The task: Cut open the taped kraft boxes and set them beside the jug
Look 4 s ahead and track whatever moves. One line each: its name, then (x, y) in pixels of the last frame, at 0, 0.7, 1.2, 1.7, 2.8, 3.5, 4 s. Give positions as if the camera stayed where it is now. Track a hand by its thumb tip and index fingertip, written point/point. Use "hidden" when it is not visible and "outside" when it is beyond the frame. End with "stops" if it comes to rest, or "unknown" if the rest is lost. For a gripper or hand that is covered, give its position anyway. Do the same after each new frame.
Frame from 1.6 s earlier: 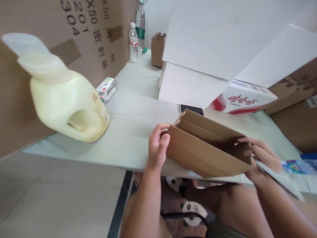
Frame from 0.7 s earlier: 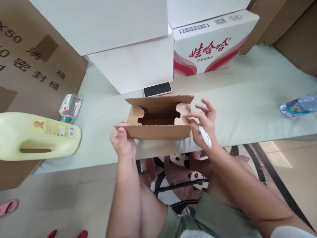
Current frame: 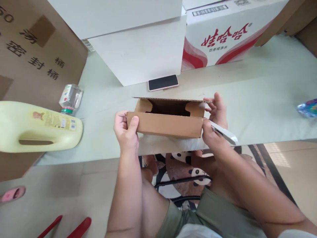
small kraft cardboard box: (168, 119) (152, 102) (178, 103) (170, 113) (168, 114) (164, 111) (161, 107)
white utility knife: (223, 133) (212, 120) (235, 134) (224, 133) (229, 140) (192, 115) hidden
left hand: (137, 116)/(129, 114) (115, 117)/(116, 112) (162, 129)/(164, 138) (162, 126)/(168, 114) (161, 125)/(165, 113) (130, 118)/(138, 116) (137, 122)/(125, 112)
right hand: (202, 118)/(211, 95) (197, 117)/(184, 113) (211, 133)/(183, 122) (208, 132)/(184, 136) (192, 125)/(198, 138) (199, 116)/(191, 108) (190, 125)/(183, 111)

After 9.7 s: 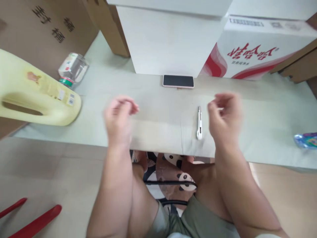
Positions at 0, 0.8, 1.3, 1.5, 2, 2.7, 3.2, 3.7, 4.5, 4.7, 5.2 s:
small kraft cardboard box: (113, 30) (113, 30) (113, 41) (112, 40) (167, 135) (169, 123) (162, 125) (150, 101) (170, 118) (172, 118) (175, 119)
white utility knife: (199, 124) (135, 79) (102, 41) (104, 43) (216, 135) (222, 123) (220, 140) (198, 131) (215, 133) (238, 130) (241, 127)
left hand: (129, 105)/(133, 105) (110, 106)/(115, 109) (94, 103)/(100, 107) (88, 105)/(95, 109) (68, 108)/(93, 97) (135, 102)/(144, 102) (144, 107)/(148, 100) (116, 97)/(124, 101) (168, 123)/(175, 112) (176, 124)/(185, 124) (177, 132)/(182, 131)
right hand: (212, 107)/(214, 100) (126, 84)/(131, 86) (92, 36)/(94, 16) (95, 40)/(98, 22) (192, 116)/(191, 101) (205, 116)/(221, 99) (201, 138)/(191, 126) (183, 134)/(180, 113) (198, 136)/(187, 128) (217, 119)/(209, 116) (249, 117)/(237, 103)

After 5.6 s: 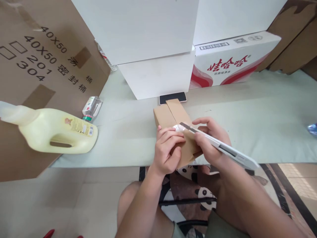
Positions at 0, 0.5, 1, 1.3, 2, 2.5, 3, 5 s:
small kraft cardboard box: (174, 131) (174, 132) (173, 133) (173, 134) (172, 134) (177, 133) (159, 124) (153, 133)
white utility knife: (220, 145) (204, 152) (207, 152) (207, 152) (219, 157) (242, 147) (200, 124) (200, 124)
left hand: (179, 146)/(185, 144) (176, 147)/(182, 145) (174, 146)/(182, 147) (174, 146)/(181, 147) (172, 147)/(178, 148) (172, 147)/(184, 138) (134, 132)/(143, 131) (125, 132)/(125, 132)
right hand: (194, 134)/(191, 129) (187, 136)/(186, 138) (186, 136)/(186, 137) (186, 136)/(185, 137) (189, 142)/(187, 148) (228, 130)/(219, 130) (201, 128)/(196, 119) (198, 123)/(202, 117)

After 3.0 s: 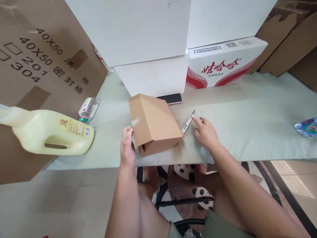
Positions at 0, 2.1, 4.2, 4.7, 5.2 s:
small kraft cardboard box: (155, 124) (149, 134) hidden hidden hidden
left hand: (130, 133)/(139, 131) (121, 132)/(122, 133) (144, 141)/(149, 134) (139, 138)/(144, 131) (127, 138)/(133, 132)

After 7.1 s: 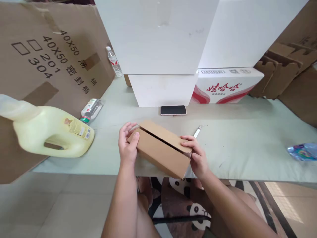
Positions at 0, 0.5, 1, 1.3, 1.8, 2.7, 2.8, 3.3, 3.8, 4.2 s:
small kraft cardboard box: (161, 149) (154, 135) (164, 121) (170, 134) (162, 141) (181, 147) stops
white utility knife: (197, 133) (197, 133) (197, 133) (197, 133) (194, 139) (203, 136) (193, 142) (190, 143) (184, 145) (188, 147)
left hand: (138, 132)/(133, 124) (123, 134)/(126, 129) (144, 131)/(155, 142) (165, 148)/(162, 156) (149, 134)/(148, 127) (165, 142)/(166, 132) stops
right hand: (191, 152)/(181, 146) (188, 145)/(185, 137) (181, 154)/(177, 137) (192, 142)/(188, 142) (195, 137)/(190, 135) (197, 150)/(195, 136) (191, 150)/(185, 143) (190, 148)/(185, 143) (185, 150)/(179, 148) (190, 150)/(181, 148)

